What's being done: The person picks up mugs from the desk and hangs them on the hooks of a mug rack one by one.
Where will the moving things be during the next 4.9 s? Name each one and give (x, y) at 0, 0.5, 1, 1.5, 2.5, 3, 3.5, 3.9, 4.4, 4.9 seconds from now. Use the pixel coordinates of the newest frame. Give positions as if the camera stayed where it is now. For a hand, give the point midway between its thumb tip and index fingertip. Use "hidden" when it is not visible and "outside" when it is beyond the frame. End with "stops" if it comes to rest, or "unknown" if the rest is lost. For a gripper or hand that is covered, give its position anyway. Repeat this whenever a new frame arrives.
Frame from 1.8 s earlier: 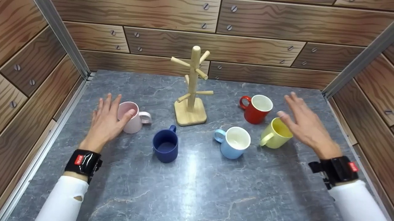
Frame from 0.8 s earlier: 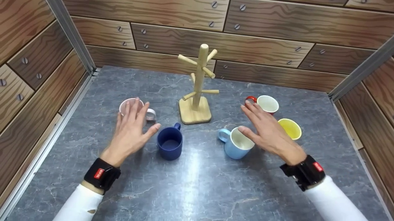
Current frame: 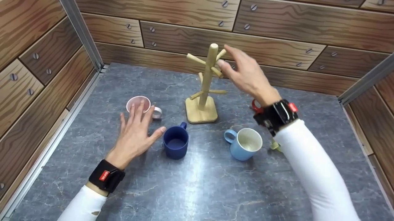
wooden mug rack: (206, 87) (205, 86) (211, 92) (217, 100) stops
right hand: (226, 59) (216, 59) (223, 64) (231, 72) (258, 95) (243, 129) (241, 139) (241, 141) (243, 142) (250, 134)

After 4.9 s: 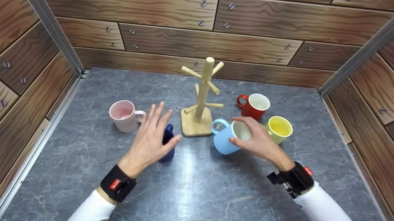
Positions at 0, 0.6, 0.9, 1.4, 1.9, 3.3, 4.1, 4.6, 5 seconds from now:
light blue mug: (231, 138) (230, 133) (230, 131) (228, 128) (229, 125) (222, 117) (215, 118) stops
left hand: (182, 126) (211, 135) (223, 135) (222, 133) (224, 131) (219, 125) (213, 125) (211, 125) (206, 129)
right hand: (236, 131) (239, 124) (238, 123) (239, 120) (240, 115) (231, 108) (225, 108) (228, 106) (233, 101)

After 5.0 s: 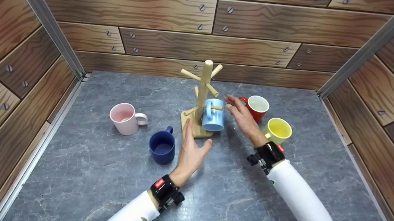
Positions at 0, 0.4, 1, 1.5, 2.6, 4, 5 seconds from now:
wooden mug rack: (201, 101) (201, 101) (201, 101) (201, 101) (205, 89) (213, 100) (222, 108)
left hand: (206, 131) (188, 120) (173, 104) (175, 107) (225, 101) (214, 94) (212, 88)
right hand: (232, 104) (236, 101) (242, 87) (231, 78) (211, 67) (223, 69) (231, 80)

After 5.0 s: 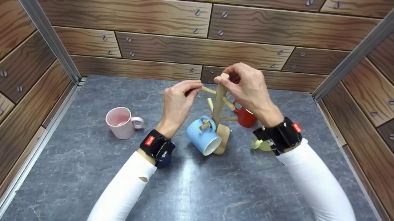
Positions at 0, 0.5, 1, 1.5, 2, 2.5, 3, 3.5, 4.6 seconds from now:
wooden mug rack: (218, 110) (224, 112) stops
yellow mug: (263, 143) (263, 143) (263, 143) (263, 143) (263, 143) (263, 143) (263, 143) (271, 138) (281, 135)
left hand: (207, 91) (214, 91) (213, 90) (193, 102) (182, 107) (178, 109) (176, 110) (174, 110) (179, 112)
right hand: (226, 83) (234, 86) (235, 83) (262, 97) (269, 119) (273, 133) (270, 136) (269, 135) (274, 129)

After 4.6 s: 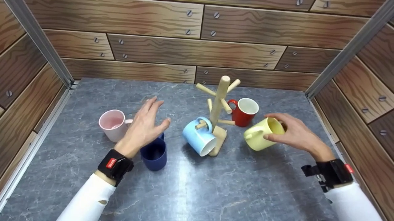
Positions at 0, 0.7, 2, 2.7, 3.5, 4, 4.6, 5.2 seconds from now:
yellow mug: (264, 134) (252, 134) (233, 127) (232, 123) (229, 122) stops
left hand: (173, 113) (204, 129) (226, 133) (223, 130) (220, 131) stops
right hand: (268, 128) (264, 127) (248, 118) (245, 112) (240, 110) stops

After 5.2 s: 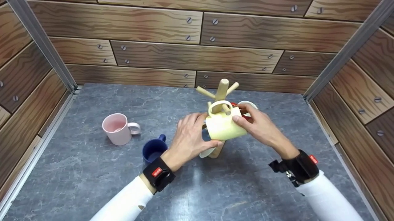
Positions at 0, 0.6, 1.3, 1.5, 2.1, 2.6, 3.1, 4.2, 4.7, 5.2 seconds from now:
left hand: (220, 131) (220, 131) (202, 120) (197, 123) (187, 127) (183, 128) (179, 129) (207, 103) (208, 91) (209, 89)
right hand: (238, 115) (242, 112) (250, 94) (247, 93) (236, 88) (229, 85) stops

